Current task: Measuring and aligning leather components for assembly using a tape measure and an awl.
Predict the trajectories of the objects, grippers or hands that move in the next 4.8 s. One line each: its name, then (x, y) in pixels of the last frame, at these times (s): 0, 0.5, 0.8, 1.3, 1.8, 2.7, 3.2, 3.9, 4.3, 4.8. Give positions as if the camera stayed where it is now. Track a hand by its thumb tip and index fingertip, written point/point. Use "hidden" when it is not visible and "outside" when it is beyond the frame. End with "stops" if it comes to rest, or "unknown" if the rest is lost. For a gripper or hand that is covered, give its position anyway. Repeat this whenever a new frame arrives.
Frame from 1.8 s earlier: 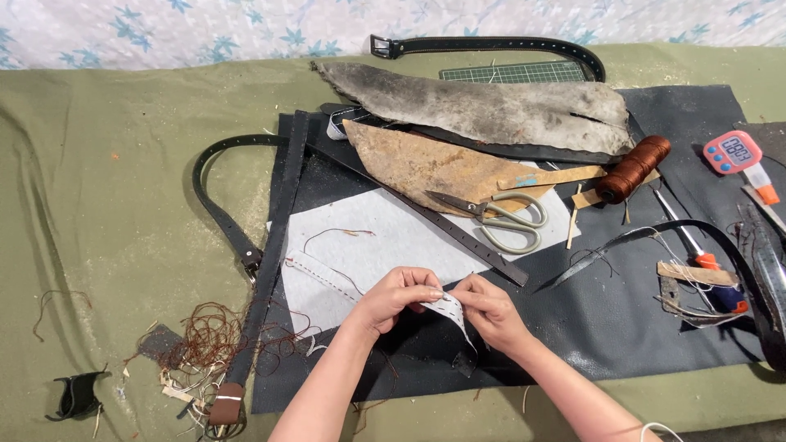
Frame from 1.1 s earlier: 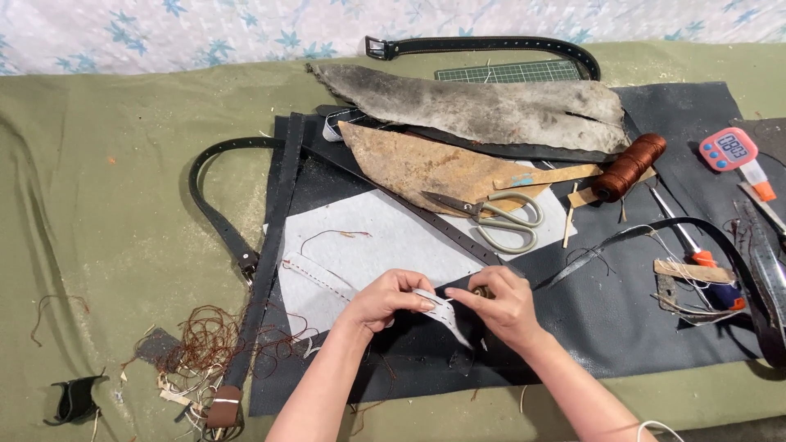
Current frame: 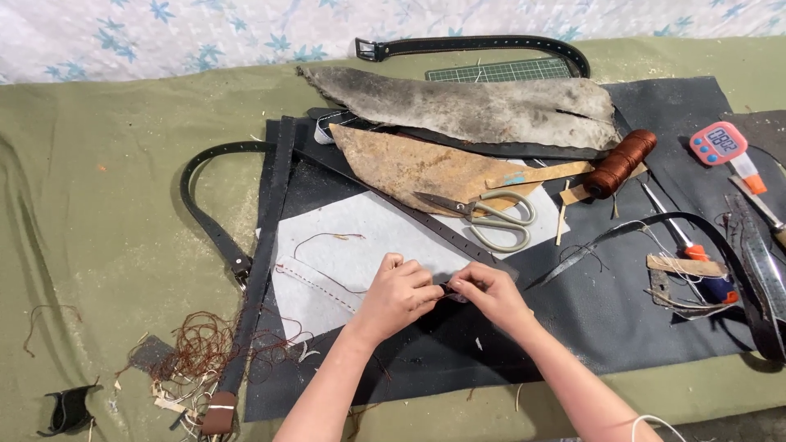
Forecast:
black leather strip with white stitched backing: (442, 292) (446, 293) (447, 295) (446, 292) (447, 294) (425, 296) (426, 292) (430, 295) (440, 294) (440, 290)
strand of brown thread: (298, 252) (298, 252) (298, 252) (298, 252) (298, 252) (549, 259) (573, 254) (584, 268) stops
right hand: (453, 285)/(450, 287) (453, 292)/(458, 299) (460, 285)/(460, 292) (463, 285)/(455, 290) (458, 284)/(462, 298) (616, 223)/(576, 206) (571, 221)/(568, 223) (477, 286)/(478, 286) (475, 286)/(474, 282) (457, 284)/(456, 284)

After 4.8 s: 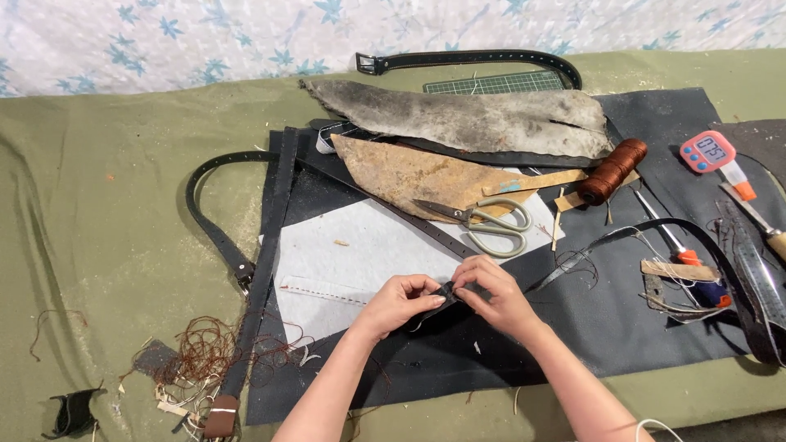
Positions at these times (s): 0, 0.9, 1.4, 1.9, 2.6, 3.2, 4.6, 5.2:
black leather strip with white stitched backing: (438, 293) (427, 287) (425, 297) (425, 314) (421, 303) stops
wooden-handled awl: hidden (482, 308) (496, 293) (471, 336) (471, 329) (474, 332) (482, 336) (479, 337)
left hand: (442, 304)/(444, 296) (429, 300)/(435, 281) (427, 310)/(436, 297) (430, 326)/(435, 317) (429, 315)/(430, 311) (427, 318)/(424, 313) stops
right hand: (454, 288)/(454, 288) (485, 318)/(479, 300) (492, 285)/(476, 284) (456, 322)/(457, 319) (461, 326)/(439, 301) (457, 330)/(441, 315) (456, 331)/(439, 320) (452, 334)/(436, 323)

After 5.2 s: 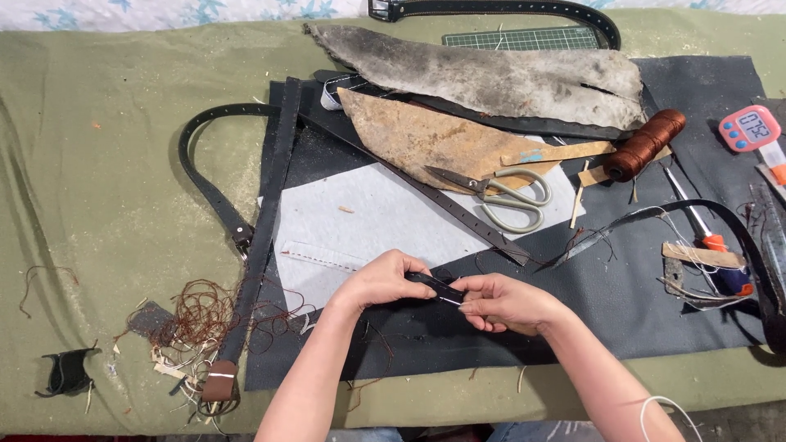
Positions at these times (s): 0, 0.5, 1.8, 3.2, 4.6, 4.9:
black leather strip with white stitched backing: (425, 281) (425, 281) (426, 267) (447, 272) (437, 266) (429, 255)
wooden-handled awl: (489, 316) (486, 315) (478, 289) (484, 287) (488, 313) (498, 317)
left hand: (430, 296)/(430, 291) (429, 295)/(430, 291) (451, 270)/(458, 260) (447, 258)/(451, 287) (445, 263)/(447, 262) (430, 256)/(431, 254)
right hand: (460, 311)/(444, 299) (459, 308)/(444, 295) (468, 276)/(461, 260) (474, 280)/(506, 239) (457, 282)/(465, 234) (470, 298)/(465, 246)

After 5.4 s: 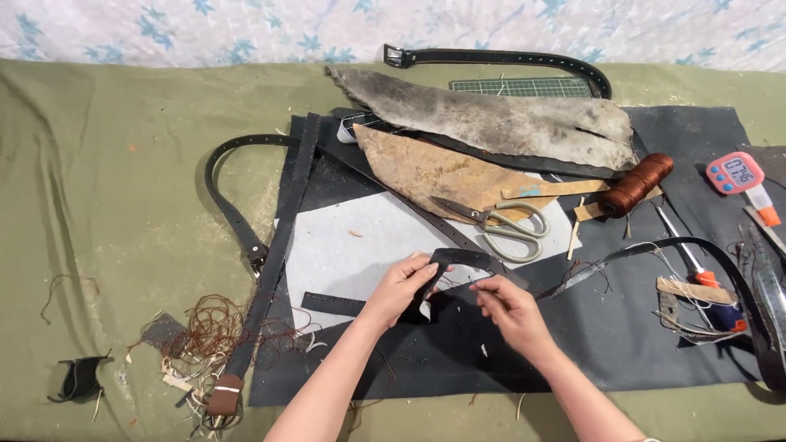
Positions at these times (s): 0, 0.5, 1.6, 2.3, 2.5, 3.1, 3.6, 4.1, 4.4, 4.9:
black leather strip with white stitched backing: (435, 273) (443, 280) (441, 288) (449, 293) (442, 303) (432, 308) (433, 317) (427, 305) (433, 312) (431, 312)
wooden-handled awl: (481, 289) (476, 292) (471, 294) (472, 297) (474, 297) (475, 313) (468, 296) stops
left hand: (437, 264)/(446, 266) (448, 277)/(459, 266) (449, 278)/(447, 286) (457, 283)/(456, 291) (458, 282)/(458, 288) (451, 279)/(448, 287) (444, 278)/(446, 280) (443, 271)/(444, 270) (450, 281)/(444, 271) (443, 273)/(440, 270)
right hand: (483, 296)/(473, 288) (473, 291)/(463, 283) (467, 294)/(458, 288) (467, 295)/(467, 292) (462, 290)/(468, 271) (507, 342)/(490, 356) (456, 312)/(470, 288) (465, 298)/(457, 284) stops

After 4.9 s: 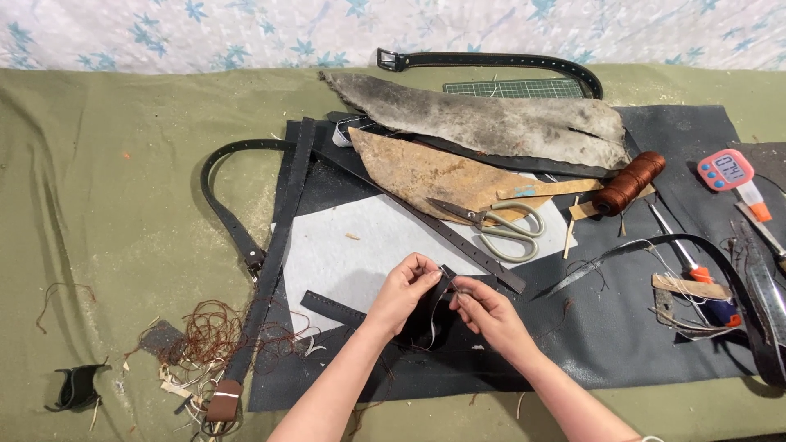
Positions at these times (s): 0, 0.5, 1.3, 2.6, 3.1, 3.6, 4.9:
black leather strip with white stitched backing: (430, 312) (427, 309) (416, 308) (411, 305) (414, 305) (426, 311) (414, 312)
wooden-handled awl: (463, 297) (462, 298) (464, 301) (471, 312) (482, 335) (515, 322) (515, 322)
strand of brown thread: hidden hidden hidden hidden hidden (448, 289) (519, 272)
left hand: (441, 273)/(438, 270) (435, 274)/(430, 264) (432, 280)/(438, 267) (420, 270)/(419, 249) (425, 270)/(424, 253) (436, 286)/(437, 263) (433, 290)/(430, 274)
right hand: (464, 298)/(452, 284) (463, 304)/(450, 279) (458, 306)/(449, 284) (464, 314)/(450, 286) (468, 334)/(446, 301) (453, 294)/(451, 284) (534, 267)/(532, 262)

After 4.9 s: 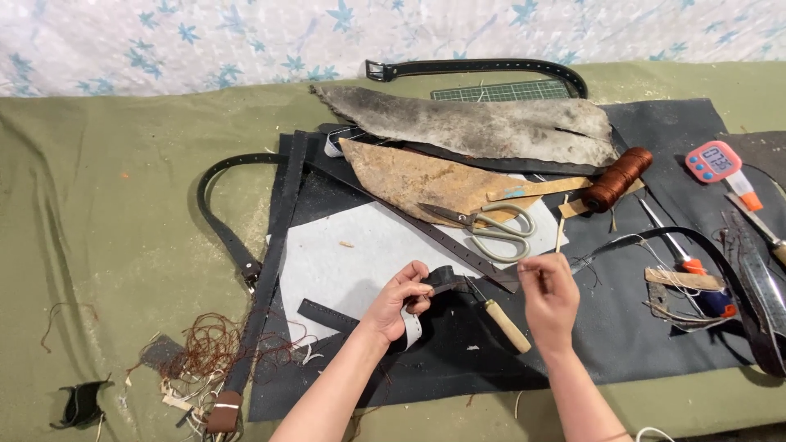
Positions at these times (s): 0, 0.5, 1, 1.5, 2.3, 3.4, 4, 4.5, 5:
black leather strip with white stitched backing: (410, 317) (410, 319) (409, 316) (404, 308) (417, 292) (435, 284) (419, 298) (395, 306) (406, 293)
wooden-handled awl: (501, 319) (501, 319) (501, 319) (501, 319) (501, 319) (501, 319) (501, 319) (507, 318) (490, 281)
strand of brown thread: (506, 271) (604, 271) (568, 335) (526, 410) (526, 410) (526, 410) hidden hidden hidden
left hand: (427, 294)/(424, 278) (432, 277)/(433, 273) (431, 274)/(434, 266) (418, 278)/(424, 258) (441, 282)/(439, 285) (414, 300)/(413, 299) (373, 303)/(362, 285) (452, 287)/(457, 281) (423, 291)/(426, 284)
right hand: (525, 267)/(523, 262) (629, 225)/(648, 223) (595, 425)/(561, 349) (443, 300)/(442, 296) (508, 247)/(505, 244) (567, 222)/(560, 221) (544, 232)/(562, 216) (496, 324)/(492, 305) (473, 279)/(463, 277)

